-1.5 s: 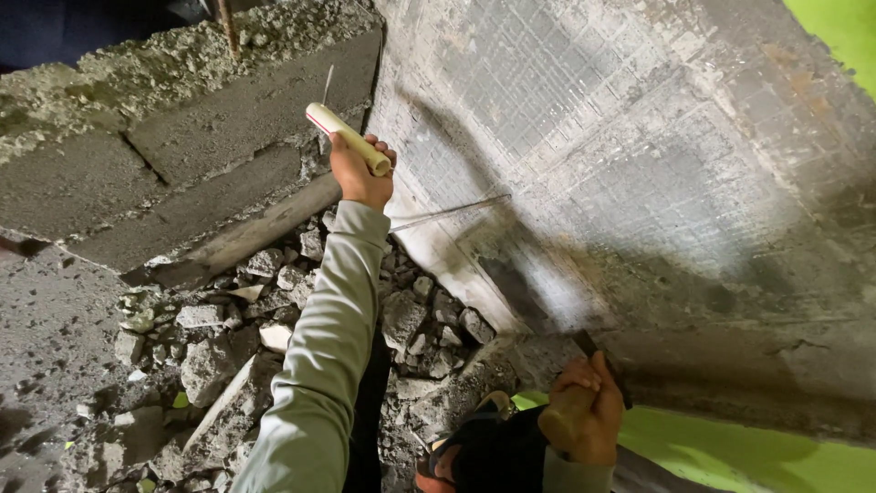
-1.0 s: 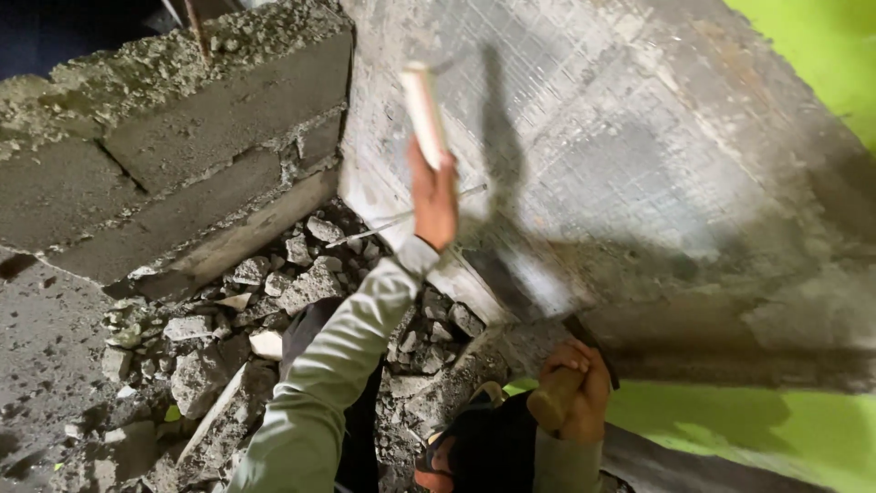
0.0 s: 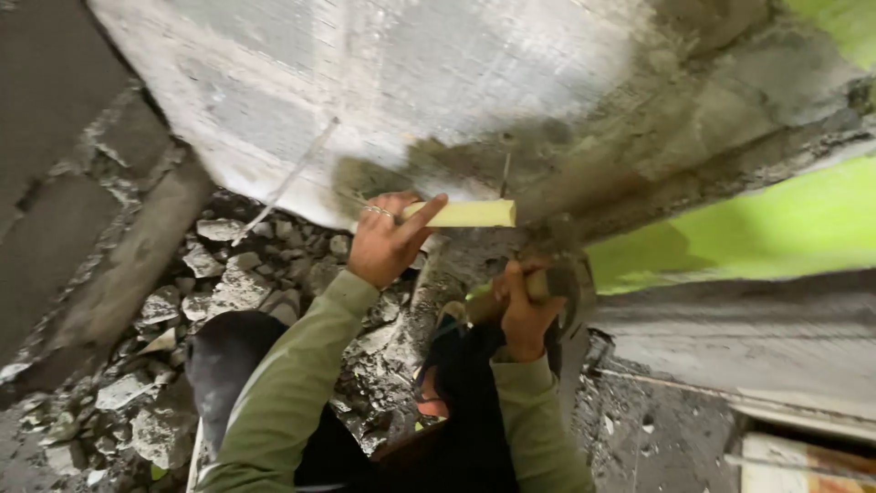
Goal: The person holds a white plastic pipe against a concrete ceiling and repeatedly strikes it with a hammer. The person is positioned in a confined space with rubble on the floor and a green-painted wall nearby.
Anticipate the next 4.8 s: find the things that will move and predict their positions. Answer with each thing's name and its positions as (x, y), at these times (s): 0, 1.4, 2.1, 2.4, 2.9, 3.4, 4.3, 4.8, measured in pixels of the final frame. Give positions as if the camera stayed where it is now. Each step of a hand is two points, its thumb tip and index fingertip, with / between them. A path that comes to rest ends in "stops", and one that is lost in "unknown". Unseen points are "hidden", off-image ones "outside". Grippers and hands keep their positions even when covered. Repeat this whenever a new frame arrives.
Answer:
white plastic pipe with nail: (456, 214) (481, 193) (468, 185) (471, 189) (475, 189) (474, 207) (472, 202) (469, 201)
wooden-handled claw hammer: (527, 292) (511, 262) (506, 253) (535, 257) (515, 257) (505, 256) (509, 284) (501, 271)
left hand: (434, 225)/(444, 201) (458, 217)/(461, 185) (452, 209)/(450, 176) (449, 209)/(439, 180) (448, 214)/(440, 184) (456, 228)/(447, 195) (459, 233)/(444, 201) (453, 230)/(438, 203)
right hand: (508, 265)/(517, 264) (489, 248)/(490, 243) (481, 219)/(478, 254) (512, 222)/(508, 244) (490, 234)/(497, 237) (486, 229)/(477, 272) (488, 248)/(482, 274) (476, 239)/(478, 248)

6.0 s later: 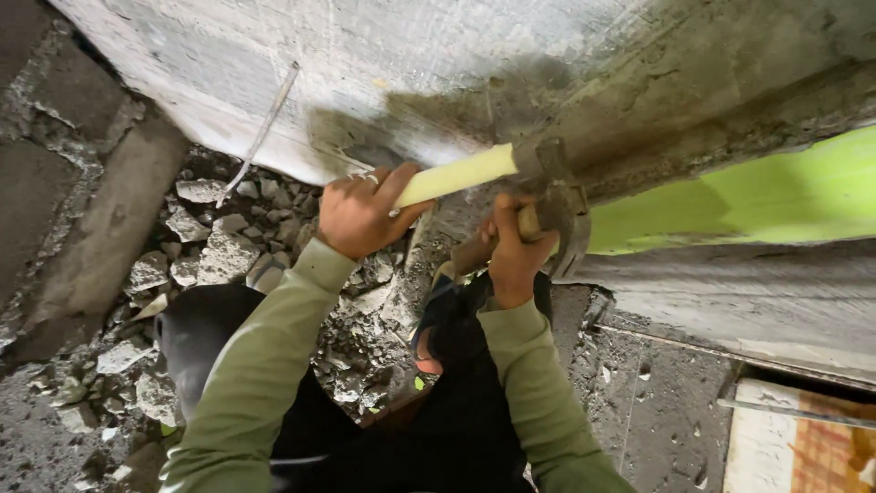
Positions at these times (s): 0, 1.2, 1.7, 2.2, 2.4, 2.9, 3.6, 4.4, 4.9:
white plastic pipe with nail: (453, 177) (479, 160) (459, 174) (464, 165) (461, 160) (454, 179) (457, 172) (464, 162) (465, 185)
wooden-handled claw hammer: (523, 225) (513, 230) (534, 244) (525, 252) (505, 236) (521, 244) (518, 260) (506, 233) (508, 258)
left hand: (427, 199)/(415, 169) (459, 193)/(438, 162) (440, 202)/(424, 174) (448, 197)/(428, 170) (444, 192)/(424, 165) (434, 211)/(415, 182) (438, 210)/(423, 175) (444, 197)/(432, 160) (440, 216)/(430, 181)
right hand: (502, 193)/(497, 222) (496, 201)/(487, 239) (512, 215)/(522, 226) (497, 202)/(487, 238) (481, 205)/(473, 248) (498, 214)/(493, 240) (478, 226)/(488, 244) (469, 215)/(483, 212) (472, 228)/(480, 232)

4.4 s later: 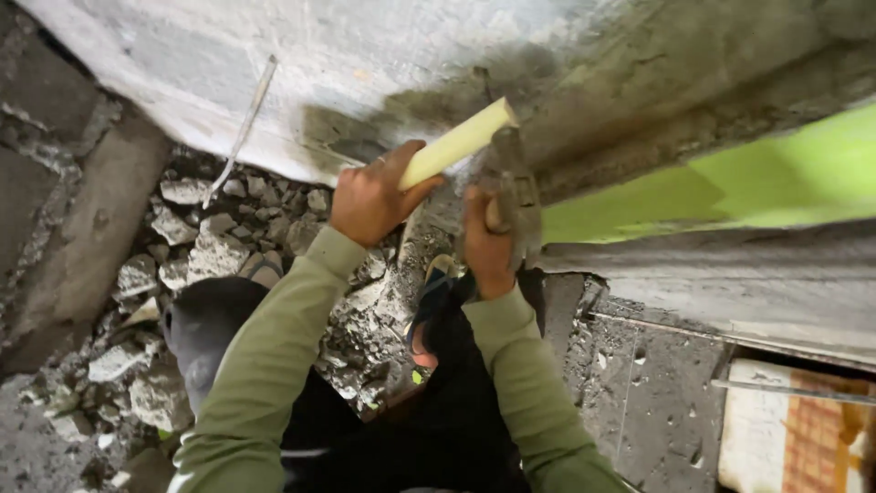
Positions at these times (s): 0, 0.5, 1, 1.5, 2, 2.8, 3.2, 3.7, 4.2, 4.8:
white plastic pipe with nail: (453, 145) (455, 168) (439, 143) (439, 135) (449, 140) (459, 157) (461, 139) (461, 157) (464, 146) (464, 141)
wooden-handled claw hammer: (498, 216) (502, 240) (488, 238) (483, 225) (495, 220) (493, 205) (496, 217) (517, 212) stops
left hand: (434, 181)/(421, 143) (431, 201)/(420, 165) (428, 181)/(414, 150) (429, 172)/(415, 144) (434, 174)/(418, 145) (447, 181)/(429, 153) (458, 171)/(433, 147) (447, 180)/(429, 153) (451, 177)/(433, 148) (455, 171)/(432, 144)
right hand: (461, 199)/(474, 196) (464, 211)/(473, 215) (450, 203)/(460, 230) (446, 187)/(459, 209) (482, 188)/(471, 201) (459, 181)/(459, 221) (476, 168)/(463, 206) (494, 179)/(501, 190) (492, 187)/(497, 197) (499, 189)/(505, 192)

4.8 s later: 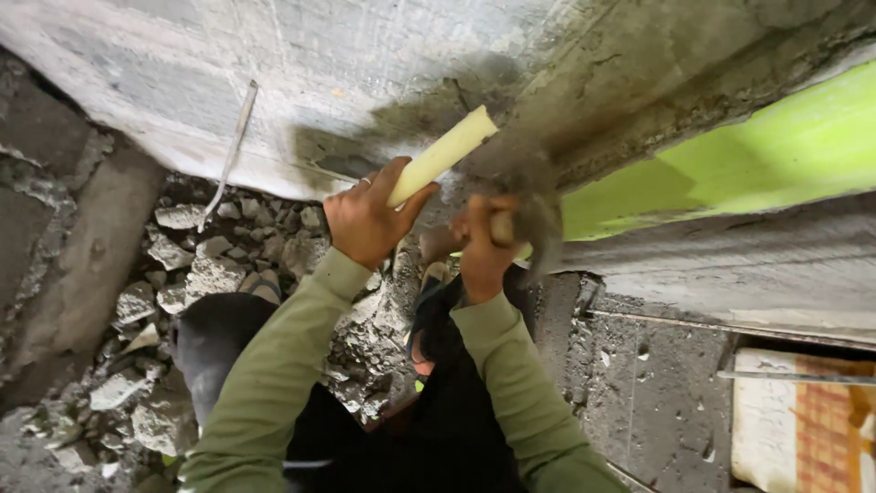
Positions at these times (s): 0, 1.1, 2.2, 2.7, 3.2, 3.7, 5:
wooden-handled claw hammer: (494, 227) (477, 229) (466, 242) (466, 246) (463, 250) (452, 247) (454, 246)
left hand: (431, 186)/(407, 162) (412, 188)/(401, 157) (421, 190)/(405, 162) stops
right hand: (476, 201)/(482, 203) (456, 206)/(462, 197) (451, 209)/(460, 218) (473, 214)/(470, 220) (466, 219)/(472, 228) (448, 215)/(449, 233) (454, 204)/(454, 218)

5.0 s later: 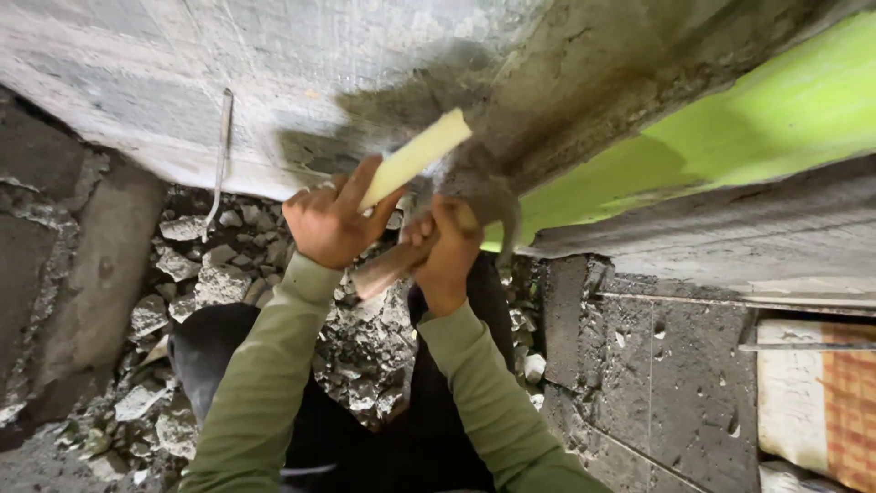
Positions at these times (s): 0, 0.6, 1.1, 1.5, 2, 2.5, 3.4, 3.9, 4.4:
white plastic pipe with nail: (412, 159) (403, 164) (402, 163) (401, 161) (398, 163) (388, 148) (398, 163) stops
wooden-handled claw hammer: (441, 237) (445, 236) (449, 237) (450, 238) (456, 245) (446, 246) (452, 255) (465, 258) (459, 249)
left hand: (400, 185)/(376, 158) (390, 191)/(371, 164) (390, 187)/(370, 160) (388, 187)/(368, 160) (388, 187)/(367, 159) (383, 178)/(362, 156) (383, 187)/(365, 163) stops
right hand: (437, 193)/(438, 208) (436, 203)/(435, 215) (436, 205)/(438, 221) (426, 210)/(424, 236) (426, 218)/(421, 241) (413, 208)/(411, 249) (412, 227)/(416, 264) (429, 213)/(431, 238) (432, 223)/(428, 259)

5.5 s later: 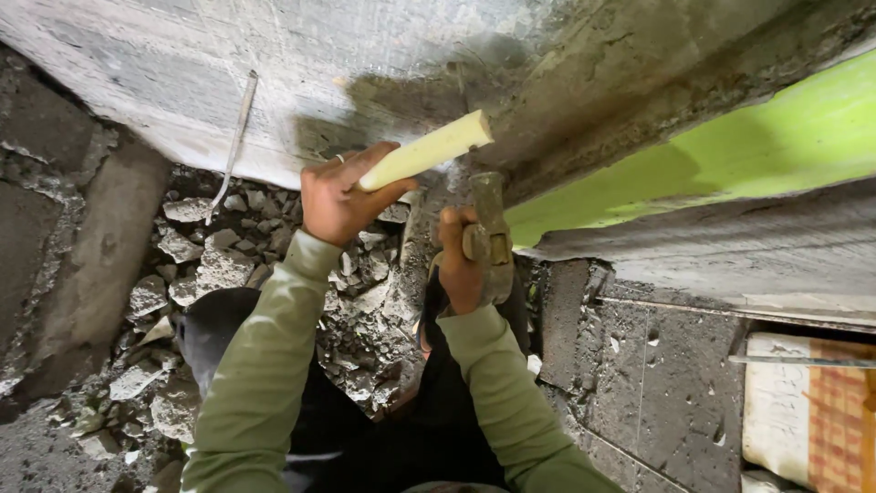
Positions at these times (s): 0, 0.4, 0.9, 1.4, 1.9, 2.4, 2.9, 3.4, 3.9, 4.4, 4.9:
right hand: (446, 209)/(442, 239) (433, 211)/(444, 251) (436, 214)/(442, 223) (455, 199)/(443, 219) (440, 212)/(442, 219) (431, 211)/(431, 218) (428, 205)/(449, 256) (432, 212)/(434, 215) (433, 213)/(435, 218) (432, 214)/(434, 219) (437, 217)/(452, 258)

